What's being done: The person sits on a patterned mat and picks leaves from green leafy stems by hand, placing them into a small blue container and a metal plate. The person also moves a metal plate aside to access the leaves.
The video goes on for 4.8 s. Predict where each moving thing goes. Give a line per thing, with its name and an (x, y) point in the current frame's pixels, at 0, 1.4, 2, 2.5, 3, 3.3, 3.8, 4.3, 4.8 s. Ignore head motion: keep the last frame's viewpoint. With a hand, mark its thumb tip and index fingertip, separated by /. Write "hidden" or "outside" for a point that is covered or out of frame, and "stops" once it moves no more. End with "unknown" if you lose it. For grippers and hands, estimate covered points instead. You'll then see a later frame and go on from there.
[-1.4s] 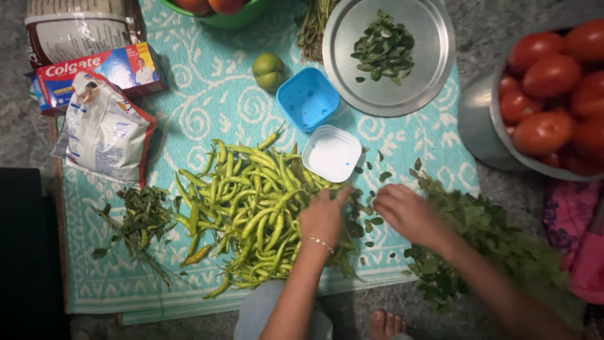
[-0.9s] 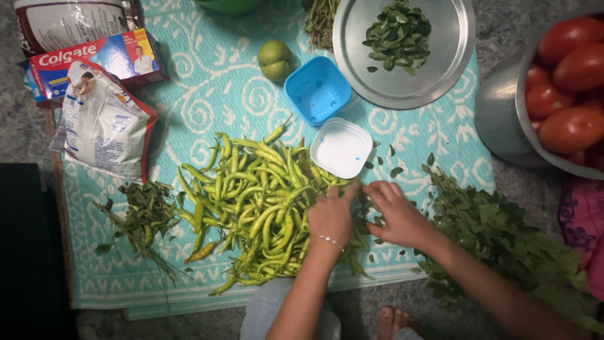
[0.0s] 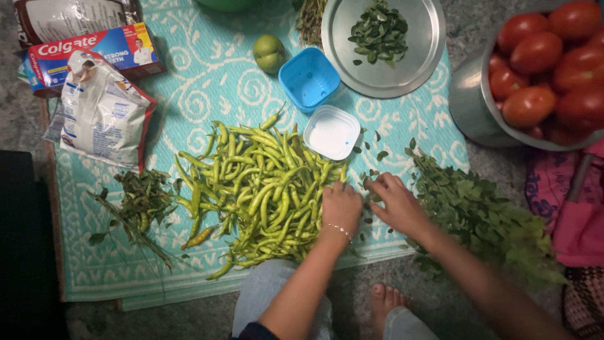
left hand: (353, 204)/(352, 202) (376, 189)/(378, 180) (374, 194)/(375, 187) (370, 186)/(372, 181) (368, 183)/(370, 178) (369, 181)/(370, 177) (367, 181)/(369, 177) (359, 180)/(350, 158) (355, 177)/(353, 163)
right hand: (373, 206)/(368, 184) (392, 171)/(383, 176) (418, 132)/(411, 134) (446, 41)/(437, 36) (424, 154)/(423, 145) (416, 170)/(415, 153) (421, 61)/(420, 59) (389, 153)/(383, 137) (367, 164)/(366, 155)

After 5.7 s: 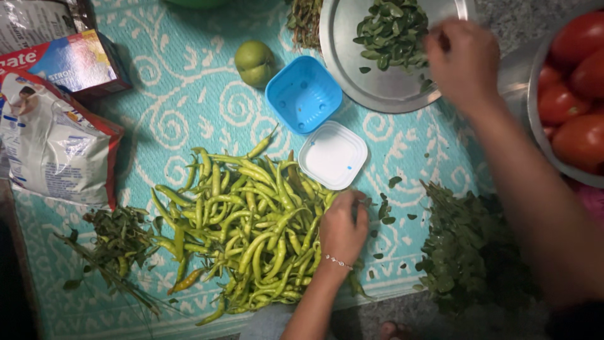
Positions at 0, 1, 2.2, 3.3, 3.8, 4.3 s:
left hand: (360, 204)/(361, 198) (367, 207)/(369, 204) (373, 197)/(368, 197) (385, 197)/(381, 187) (362, 176)/(366, 164) (375, 199)/(378, 190)
right hand: (429, 46)/(431, 39) (437, 56)/(431, 52) (443, 23)/(439, 28) (389, 196)/(384, 188) unknown

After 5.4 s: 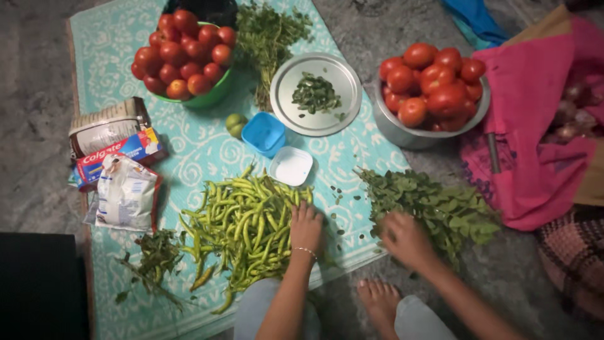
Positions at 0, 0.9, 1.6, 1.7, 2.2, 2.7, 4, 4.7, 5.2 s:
round metal plate: (315, 94) (315, 94) (309, 98) (307, 100) (317, 124) stops
bunch of green leafy stems: (427, 206) (371, 208) (365, 209) (365, 209) (365, 209) (365, 209) (373, 218) (370, 203) (360, 218)
left hand: (317, 222)/(319, 217) (313, 226)/(314, 219) (313, 231)/(316, 216) (314, 228)/(317, 216) (315, 220)/(318, 213) (311, 217)/(313, 209) (327, 230)/(325, 218) (359, 241)/(354, 215) (322, 218)/(314, 192)
right hand: (383, 233)/(382, 220) (371, 212)/(365, 171) (310, 141)/(309, 138) (313, 145)/(310, 141) (328, 142)/(326, 132) (322, 139)/(317, 125) (332, 188)/(333, 176) (365, 188)/(362, 182) (359, 199)/(349, 188)

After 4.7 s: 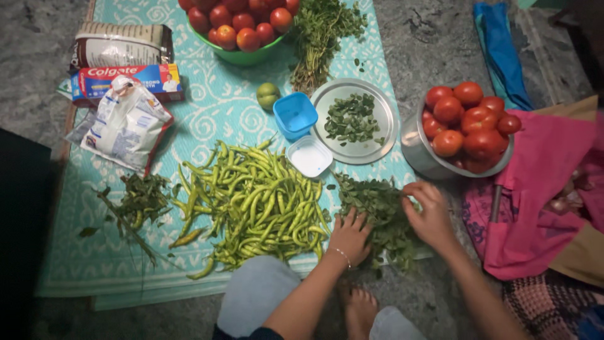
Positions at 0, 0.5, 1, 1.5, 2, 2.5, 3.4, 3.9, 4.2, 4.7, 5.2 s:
bunch of green leafy stems: (379, 215) (375, 227) (377, 204) stops
green leafy sprig: hidden (384, 190) (404, 189) (461, 208) (420, 222) (407, 212) (389, 210) (389, 208) (397, 207) (416, 207) (414, 200)
left hand: (369, 247)/(372, 222) (364, 214)/(363, 187) (363, 207)/(363, 199) (359, 212)/(359, 206) (345, 200)/(346, 199) (338, 193)/(340, 192) (345, 199)/(344, 192) (348, 197)/(344, 191) (347, 195)/(344, 190) (345, 189)/(349, 188) (348, 195)/(350, 199)
right hand: (406, 200)/(406, 193) (402, 207)/(396, 195) (372, 209)/(375, 202) (373, 218)/(371, 209) (365, 214)/(363, 222) (393, 232)/(389, 237) (359, 124)/(357, 125) (366, 114)/(367, 105) (377, 123)/(376, 119) (360, 212)/(365, 202) (356, 209)/(365, 192)

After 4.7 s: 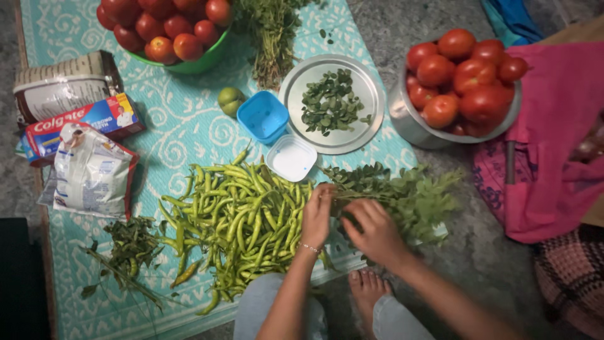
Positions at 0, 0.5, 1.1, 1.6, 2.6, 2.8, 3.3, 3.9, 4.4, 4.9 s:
green leafy sprig: (411, 200) (408, 191) (419, 227) (429, 227) (388, 257) (384, 262) (375, 264) (372, 266) (372, 253) (374, 244)
left hand: (328, 192)/(334, 188) (332, 199)/(337, 201) (332, 198)/(329, 208) (338, 199)/(336, 209) (345, 202)/(349, 197) (342, 200)/(346, 200) (341, 202)/(345, 204) (340, 204)/(343, 206) (314, 192)/(320, 193) (328, 195)/(332, 197)
right hand: (347, 220)/(350, 207) (343, 215)/(349, 195) (347, 214)/(346, 205) (368, 221)/(367, 218) (371, 214)/(367, 223) (361, 223)/(359, 231) (366, 227)/(362, 235) (381, 241)/(380, 250) (425, 235)/(423, 243) (347, 108)/(342, 110)

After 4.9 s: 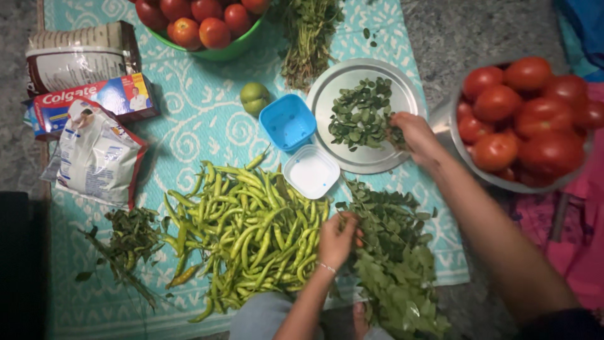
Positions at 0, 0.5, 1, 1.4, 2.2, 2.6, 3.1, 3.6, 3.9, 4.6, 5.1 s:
green leafy sprig: (398, 283) (395, 273) (395, 272) (395, 271) (403, 281) (408, 310) (411, 304) (395, 260) (388, 270) (383, 274) (395, 285)
left hand: (354, 217)/(358, 219) (360, 217)/(364, 220) (363, 217)/(365, 220) (364, 218)/(368, 220) (358, 225)/(359, 218) (379, 237)/(372, 224) (347, 218)/(344, 216) (318, 198)/(316, 200) (348, 210)/(345, 208) (346, 216)/(351, 202) (348, 216)/(343, 207)
right hand: (393, 121)/(386, 122) (381, 111)/(380, 103) (372, 123)/(369, 114) (384, 115)/(377, 106) (398, 150)/(389, 146) (378, 260)/(379, 245) (396, 263)/(399, 274) (451, 223)/(456, 238) (401, 131)/(394, 137) (385, 112)/(381, 100) (390, 238)/(385, 230)

